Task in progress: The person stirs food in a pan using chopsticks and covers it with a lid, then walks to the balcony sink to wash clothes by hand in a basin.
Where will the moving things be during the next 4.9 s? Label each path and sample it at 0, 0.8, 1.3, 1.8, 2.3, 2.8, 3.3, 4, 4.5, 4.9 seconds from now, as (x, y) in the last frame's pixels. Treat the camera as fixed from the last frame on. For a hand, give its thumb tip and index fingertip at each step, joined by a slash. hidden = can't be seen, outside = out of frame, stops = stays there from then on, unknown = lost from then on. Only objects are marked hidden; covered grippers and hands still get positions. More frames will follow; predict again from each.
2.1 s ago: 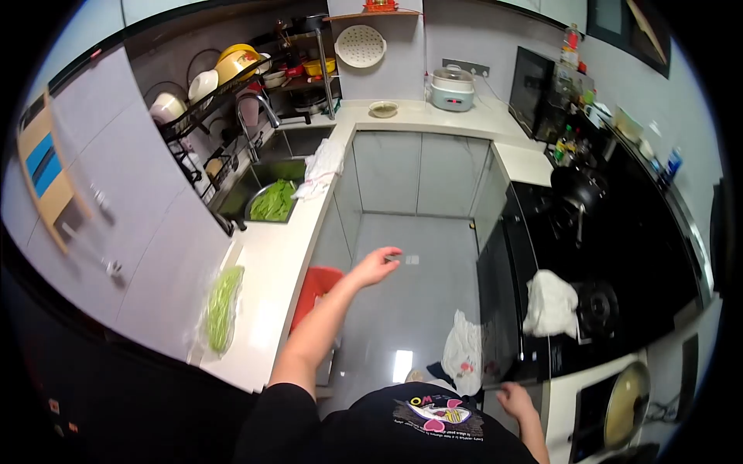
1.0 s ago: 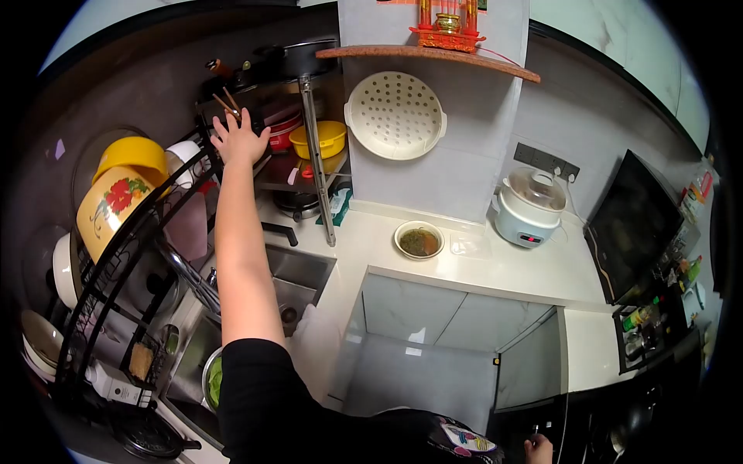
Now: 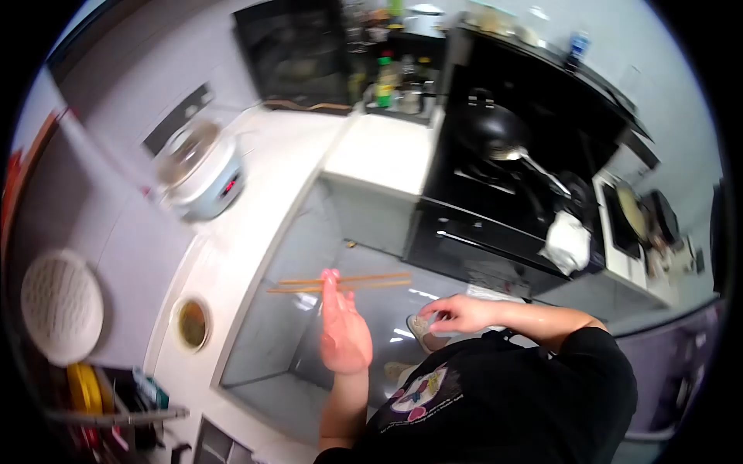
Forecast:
pair of wooden chopsticks: (340, 283) (641, 280) (664, 287) (668, 263) (658, 224) (649, 220) (652, 219) (646, 221) (655, 217) (648, 220)
glass pan lid with black handle: (630, 211) (630, 211) (630, 211) (629, 217) (640, 195) (622, 189) stops
left hand: (319, 336)/(328, 274) (634, 267)/(635, 269) (652, 236)/(651, 239) (648, 207)/(649, 213) (655, 191)/(656, 201) (640, 201)/(646, 208) stops
right hand: (434, 330)/(422, 314) (647, 289)/(640, 285) (676, 292)/(674, 290) (675, 265)/(672, 264) (662, 227)/(660, 226) (650, 220)/(649, 219) (655, 224)/(653, 222) (646, 223)/(645, 221) (658, 218)/(657, 216) (650, 221)/(648, 220)

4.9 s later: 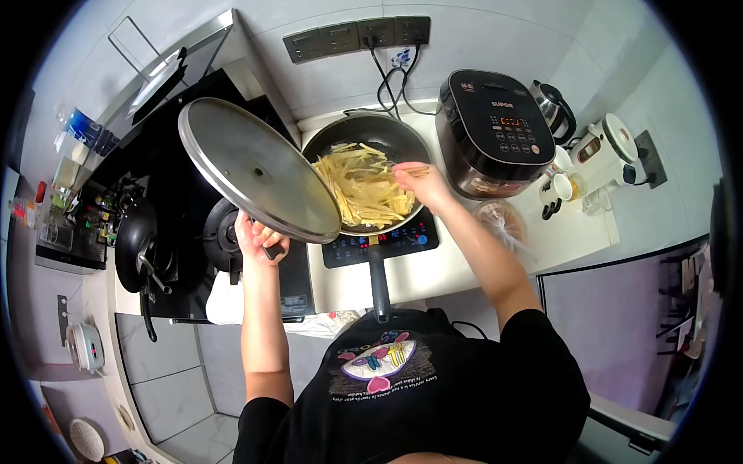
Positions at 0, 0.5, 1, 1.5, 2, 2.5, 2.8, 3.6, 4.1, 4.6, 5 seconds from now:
pair of wooden chopsticks: (387, 174) (395, 192) (393, 156) (387, 180) (380, 172) (376, 173) (389, 180) (457, 192) (414, 194) (393, 192) (419, 186)
glass pan lid with black handle: (259, 171) (271, 169) (277, 165) (283, 164) (283, 166) (286, 167) (291, 159) (367, 148) (365, 118) (329, 132) (333, 132)
left hand: (248, 200)/(260, 207) (253, 198)/(270, 201) (258, 192)/(267, 208) (262, 190)/(271, 205) (258, 194)/(269, 209) (261, 194)/(271, 212) (264, 189)/(274, 206) (331, 147)/(335, 165) (323, 118)/(326, 131) (283, 144)/(286, 159) (288, 142)/(290, 157)
right hand: (400, 170)/(396, 169) (409, 196)/(403, 191) (405, 154)/(401, 147) (401, 187)/(397, 181) (392, 178)/(388, 173) (389, 176)/(386, 169) (402, 185)/(398, 179) (463, 196)/(461, 191) (419, 200)/(416, 193) (399, 192)/(395, 187) (425, 193)/(423, 185)

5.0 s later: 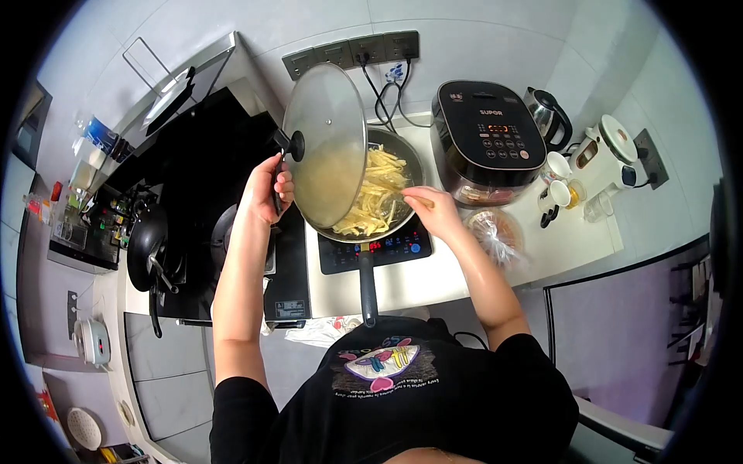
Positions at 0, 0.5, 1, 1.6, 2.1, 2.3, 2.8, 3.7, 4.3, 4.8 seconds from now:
pair of wooden chopsticks: (403, 194) (467, 203) (483, 219) (474, 211) (292, 267) (297, 265) (306, 250) (338, 266) hidden hidden
glass pan lid with black handle: (324, 145) (361, 183) (361, 185) (360, 185) (357, 186) (357, 186) (357, 186) (357, 186) (357, 186) hidden
left hand: (280, 154)/(281, 167) (352, 166)/(354, 174) (358, 170)/(359, 180) (353, 167)/(361, 175) (235, 261)/(240, 256) (230, 290)/(235, 285) (225, 303)/(230, 298) (390, 351)/(392, 345) (595, 319)/(592, 315) (667, 307)/(666, 306)
right hand: (409, 199)/(407, 193) (476, 208)/(476, 202) (492, 225)/(492, 220) (483, 215)/(482, 210) (308, 290)/(298, 281) (311, 285)/(306, 279) (326, 283)/(317, 272) (499, 368)/(504, 354) (652, 322)/(657, 316) (620, 399)/(619, 403)

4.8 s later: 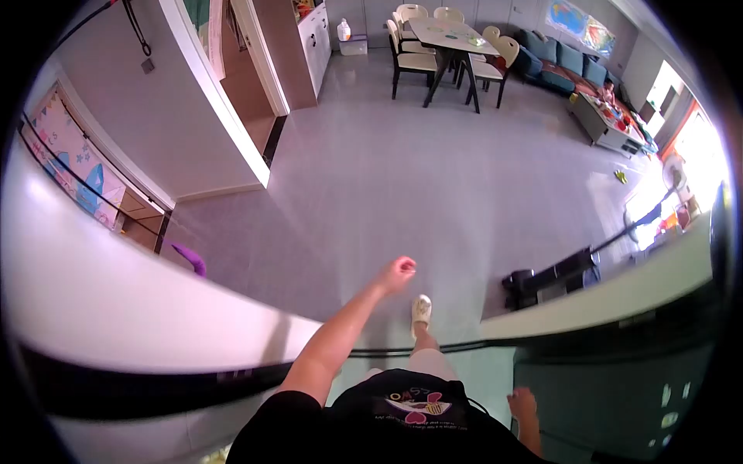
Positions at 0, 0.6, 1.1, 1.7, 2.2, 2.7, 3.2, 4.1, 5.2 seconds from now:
green and pink door curtain panel with rabbit print: (200, 29) (200, 29) (200, 29) (200, 29) (176, 48) (164, 73) hidden hidden hidden
green and pink door curtain panel: (216, 32) (216, 32) (216, 32) (216, 32) (204, 27) (187, 51) hidden hidden hidden
left hand: (411, 272)/(410, 267) (295, 258)/(294, 260) (283, 117)/(282, 119) (232, 75)/(230, 77) (181, 55)/(175, 59) (150, 79)/(146, 83) (137, 139)/(136, 143) (98, 168)/(98, 170) (85, 167)/(86, 167)
right hand: (507, 394)/(514, 388) (366, 112)/(367, 111) (420, 127)/(424, 130) (266, 54)/(268, 56) (204, 52)/(200, 52) (168, 62)/(169, 58) (154, 93)/(154, 93) (108, 132)/(108, 132) (100, 149)/(100, 149)

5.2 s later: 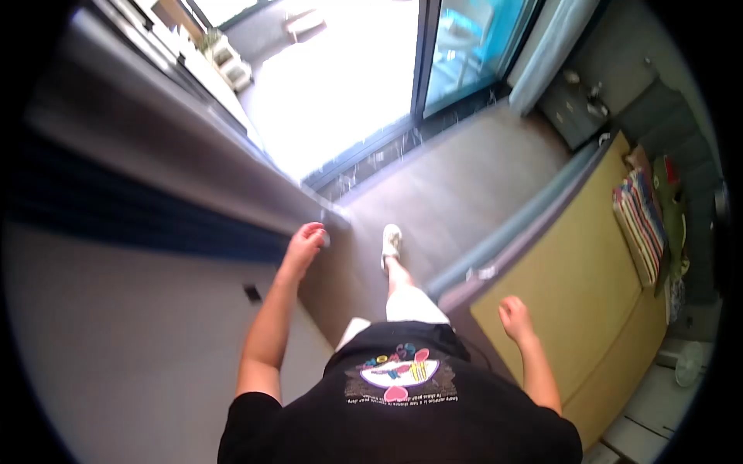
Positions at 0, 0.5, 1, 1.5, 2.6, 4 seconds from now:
left hand: (321, 236)/(322, 231) (298, 88)/(300, 90) outside (312, 16)/(310, 20) outside outside
right hand: (501, 311)/(503, 306) (366, 55)/(366, 54) (381, 21)/(385, 23) outside outside outside

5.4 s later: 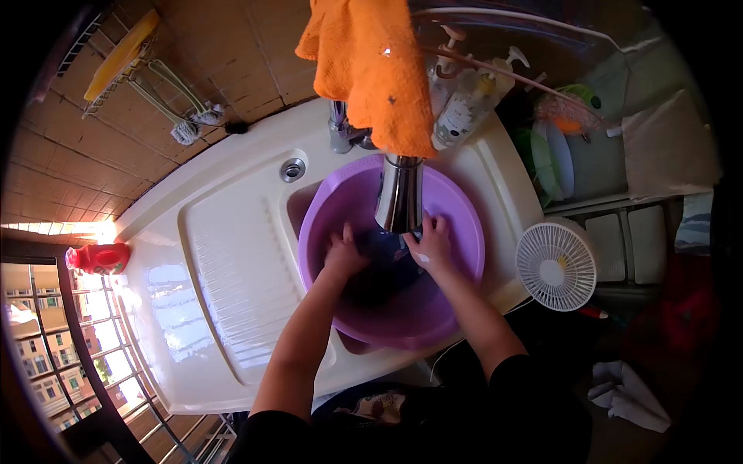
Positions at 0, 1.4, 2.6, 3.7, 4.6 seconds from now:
dark blue wet garment: (381, 267) (388, 270) (384, 264) (380, 251) (374, 248)
left hand: (366, 252)/(357, 219) (371, 214)/(375, 210) (355, 229)/(360, 224) (368, 235)/(370, 214) (336, 212)/(346, 199)
right hand: (401, 233)/(414, 213) (378, 233)/(387, 226) (399, 245)/(400, 219) (385, 232)/(390, 221) (409, 220)/(410, 207)

